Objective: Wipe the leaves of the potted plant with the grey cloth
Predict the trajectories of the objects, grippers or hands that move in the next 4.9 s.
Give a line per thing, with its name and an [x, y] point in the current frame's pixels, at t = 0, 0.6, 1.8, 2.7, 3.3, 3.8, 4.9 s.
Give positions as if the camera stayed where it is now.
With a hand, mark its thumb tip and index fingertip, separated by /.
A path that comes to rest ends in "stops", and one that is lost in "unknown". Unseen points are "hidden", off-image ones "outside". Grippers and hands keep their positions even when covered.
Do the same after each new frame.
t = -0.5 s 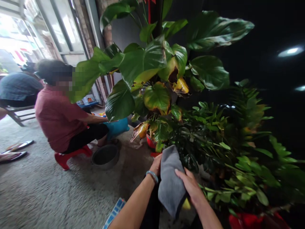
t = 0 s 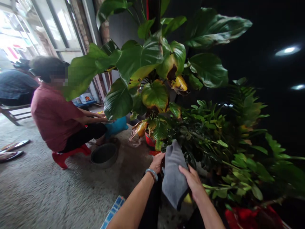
grey cloth: [175, 174] [181, 189] [203, 169] [193, 184] [192, 177] [191, 181] [190, 188]
right hand: [179, 163]/[178, 162] [185, 171]/[183, 171] [211, 165]/[210, 163] [204, 175]/[202, 176] [201, 168]/[197, 170] [203, 171]/[198, 172] [198, 177]/[195, 178]

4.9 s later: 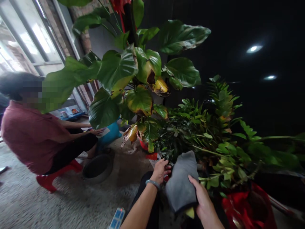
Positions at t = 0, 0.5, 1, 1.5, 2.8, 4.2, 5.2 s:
grey cloth: [183, 183] [194, 178] [175, 166] [174, 166] [171, 145] [175, 159] [194, 168]
left hand: [169, 160]/[167, 160] [164, 127]/[165, 123] unknown
right hand: [189, 171]/[187, 172] [202, 166]/[201, 165] [181, 155]/[178, 155] [178, 157]/[178, 155] [174, 145]/[175, 140] [177, 153]/[176, 150] [199, 160]/[198, 157]

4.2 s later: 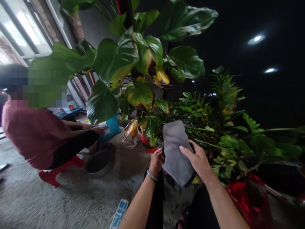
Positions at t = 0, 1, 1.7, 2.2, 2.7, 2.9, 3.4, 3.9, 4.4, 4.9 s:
grey cloth: [178, 153] [197, 161] [189, 158] [193, 146] [198, 139] [181, 171] [178, 165] [180, 158] [188, 141] [201, 143]
left hand: [165, 151]/[164, 150] [174, 147]/[171, 150] [179, 152]/[175, 155] [175, 152]/[175, 156] [175, 152]/[172, 156] [172, 151]/[170, 155] [172, 153]/[169, 156] stops
right hand: [180, 147]/[178, 144] [202, 153]/[200, 150] [195, 152]/[193, 153] [198, 145]/[197, 146] [200, 142]/[200, 142] [187, 162]/[184, 163] [186, 157]/[184, 159] [186, 154]/[185, 155] [192, 141]/[191, 142] [205, 140]/[202, 140]

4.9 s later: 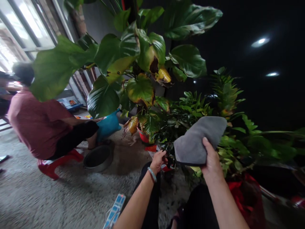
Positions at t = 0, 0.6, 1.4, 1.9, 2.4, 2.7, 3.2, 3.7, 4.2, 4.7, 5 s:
grey cloth: [199, 141] [196, 136] [174, 183] [167, 181] [175, 188] [166, 133] [171, 130] [168, 168] [168, 171] [166, 152] [156, 136]
left hand: [169, 149]/[165, 155] [168, 150]/[165, 155] [166, 149]/[163, 155] [162, 147]/[162, 148] [157, 139]/[158, 143] unknown
right hand: [202, 139]/[200, 139] [196, 136]/[195, 137] [180, 163]/[180, 164] [174, 165]/[173, 168] [179, 177]/[180, 177] [169, 131]/[169, 131] [172, 133]/[173, 131] [171, 162]/[171, 161] [170, 161]/[170, 159] [167, 139]/[168, 138] [160, 133]/[161, 133]

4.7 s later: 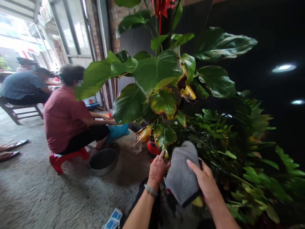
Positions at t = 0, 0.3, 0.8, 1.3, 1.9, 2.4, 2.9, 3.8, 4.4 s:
grey cloth: [183, 173] [172, 151] [169, 152] [171, 151] [167, 174] [165, 164] [174, 172] [167, 154] [171, 172]
left hand: [160, 154]/[165, 150] [163, 155]/[167, 156] stops
right hand: [186, 157]/[186, 156] [178, 149]/[178, 149] [174, 148]/[174, 148] [176, 149]/[175, 151] [171, 162]/[171, 162] [170, 154]/[171, 154] [175, 161]/[175, 155] [171, 151]/[172, 148] [175, 165]/[176, 163]

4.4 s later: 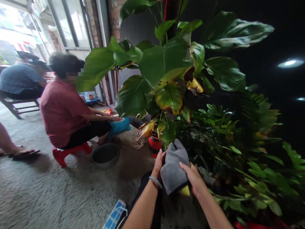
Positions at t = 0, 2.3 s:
grey cloth: [175, 167] [186, 144]
left hand: [163, 147]/[172, 149] [173, 153]/[175, 157]
right hand: [180, 159]/[180, 158] [188, 146]/[189, 143]

